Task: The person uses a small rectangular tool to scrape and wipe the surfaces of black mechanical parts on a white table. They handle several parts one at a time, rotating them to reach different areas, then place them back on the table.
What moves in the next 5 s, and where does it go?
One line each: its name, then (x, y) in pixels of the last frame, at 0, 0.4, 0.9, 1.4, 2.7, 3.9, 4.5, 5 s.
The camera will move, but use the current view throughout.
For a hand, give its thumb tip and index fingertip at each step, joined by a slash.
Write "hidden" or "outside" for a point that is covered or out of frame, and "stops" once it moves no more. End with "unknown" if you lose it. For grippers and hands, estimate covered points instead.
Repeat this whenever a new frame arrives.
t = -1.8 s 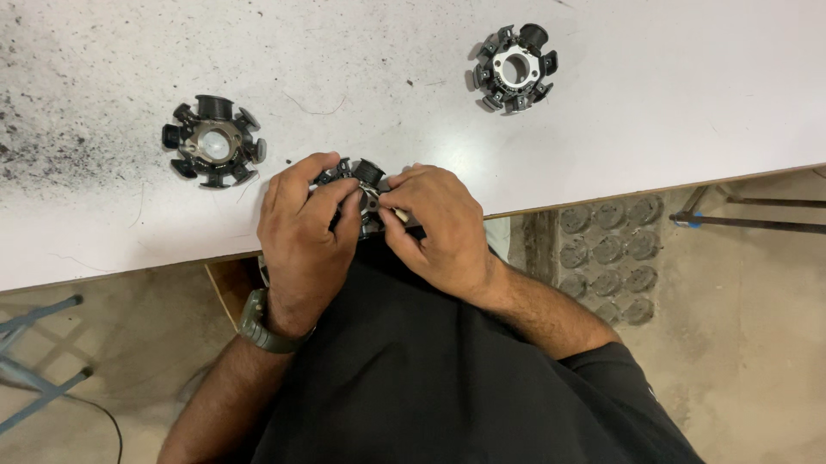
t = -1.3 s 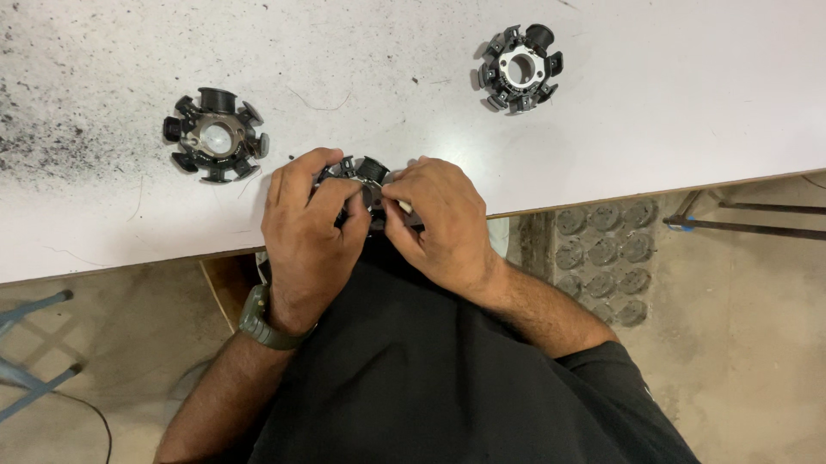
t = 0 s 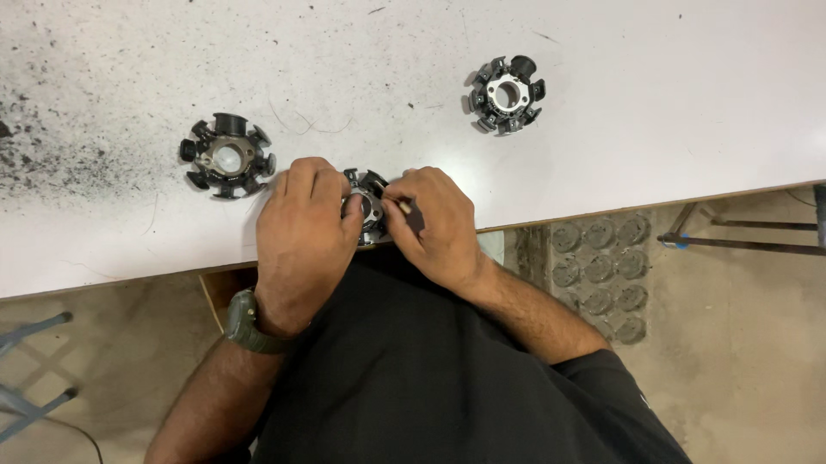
small scraper blade with taped grip: (403, 206) (404, 207) (403, 202) (393, 217) (380, 215) (399, 192) (397, 206) (393, 204)
black stator core with metal hub: (360, 206) (360, 209) (364, 211) (364, 212) (367, 211) (498, 125) stops
black stator core with metal hub: (227, 157) (227, 157) (227, 157) (227, 157) (227, 157) (352, 193) stops
right hand: (388, 203)/(390, 194) (388, 206)/(393, 196) (386, 204)/(390, 193) (377, 217)/(379, 202) (374, 221)/(380, 215) (388, 192)/(390, 178) (386, 205)/(388, 189) (383, 206)/(381, 188)

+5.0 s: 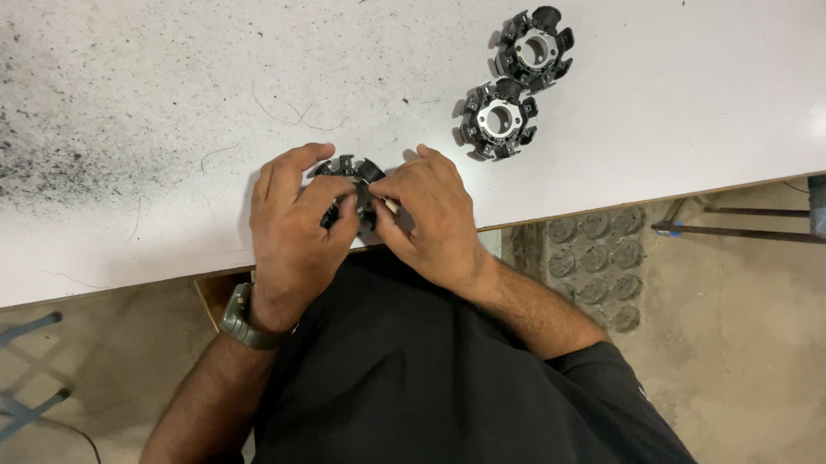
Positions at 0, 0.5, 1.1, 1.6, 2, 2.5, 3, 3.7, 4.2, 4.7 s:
small scraper blade with taped grip: (390, 204) (389, 204) (391, 206) (400, 208) (399, 211) (373, 196) (396, 199) (395, 205) (389, 210) (382, 213)
left hand: (350, 201)/(348, 185) (354, 192)/(346, 191) (350, 200)/(349, 187) (359, 193)/(351, 185) (348, 197)/(344, 191) (346, 195)/(344, 191) (343, 193)/(335, 167) (342, 191)/(339, 173) (341, 195)/(336, 182) (334, 201)/(334, 192)

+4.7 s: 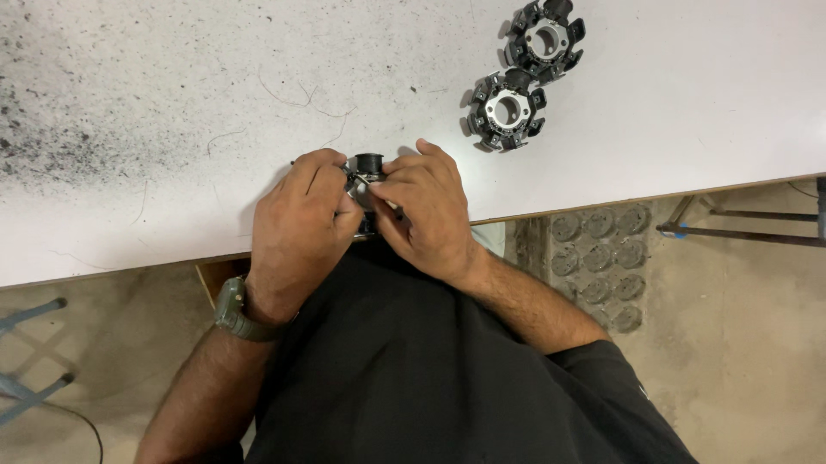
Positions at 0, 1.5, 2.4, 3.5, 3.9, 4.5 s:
small scraper blade with taped grip: (387, 202) (611, 140) (481, 130) (473, 147) (476, 157) (426, 195)
black stator core with metal hub: (364, 195) outside outside stops
black stator core with metal hub: hidden hidden outside (248, 134) (387, 183) (386, 184)
left hand: (339, 190)/(340, 180) (617, 44)/outside outside (291, 177)/(235, 35) (414, 217)/(387, 110) (385, 185)/(379, 171)
right hand: (372, 200)/(375, 188) (610, 150)/(629, 144) (483, 140)/(492, 121) (471, 158)/(481, 139) (475, 170)/(487, 150) (417, 199)/(428, 183)

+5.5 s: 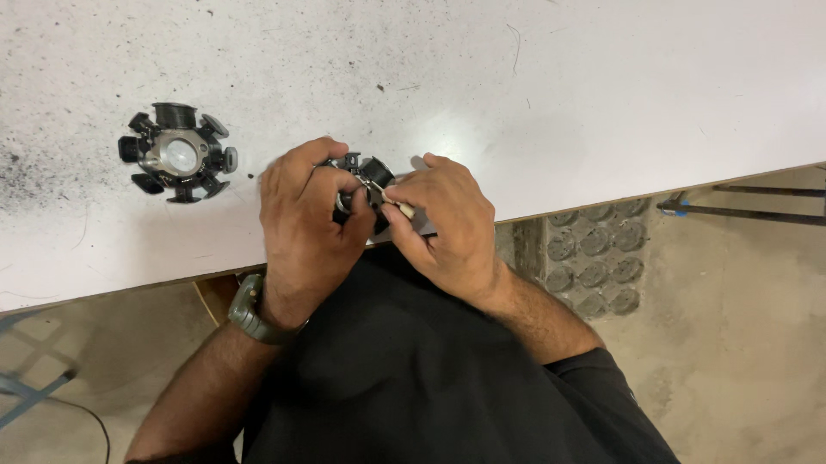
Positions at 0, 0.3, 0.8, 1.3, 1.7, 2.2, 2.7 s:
small scraper blade with taped grip: (401, 206) (379, 195) (393, 208) (404, 208) (408, 194) (406, 194) (398, 210)
left hand: (355, 191)/(349, 187) (360, 192)/(351, 189) (361, 191)/(353, 184) (344, 187)/(334, 182) (355, 182)/(350, 160) (353, 188)/(354, 175) (345, 194)/(345, 179)
right hand: (386, 206)/(391, 193) (379, 204)/(383, 194) (378, 196)/(379, 190) (394, 203)/(396, 192) (395, 190)/(401, 181) (392, 193)/(396, 182) (379, 207)/(382, 195)

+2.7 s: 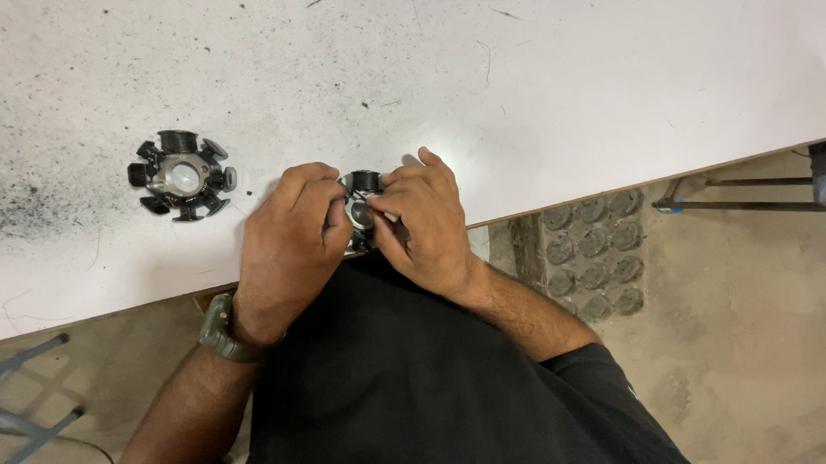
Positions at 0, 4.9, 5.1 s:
small scraper blade with taped grip: (388, 215) (401, 139) (401, 139)
black stator core with metal hub: (360, 211) (390, 165) (390, 165)

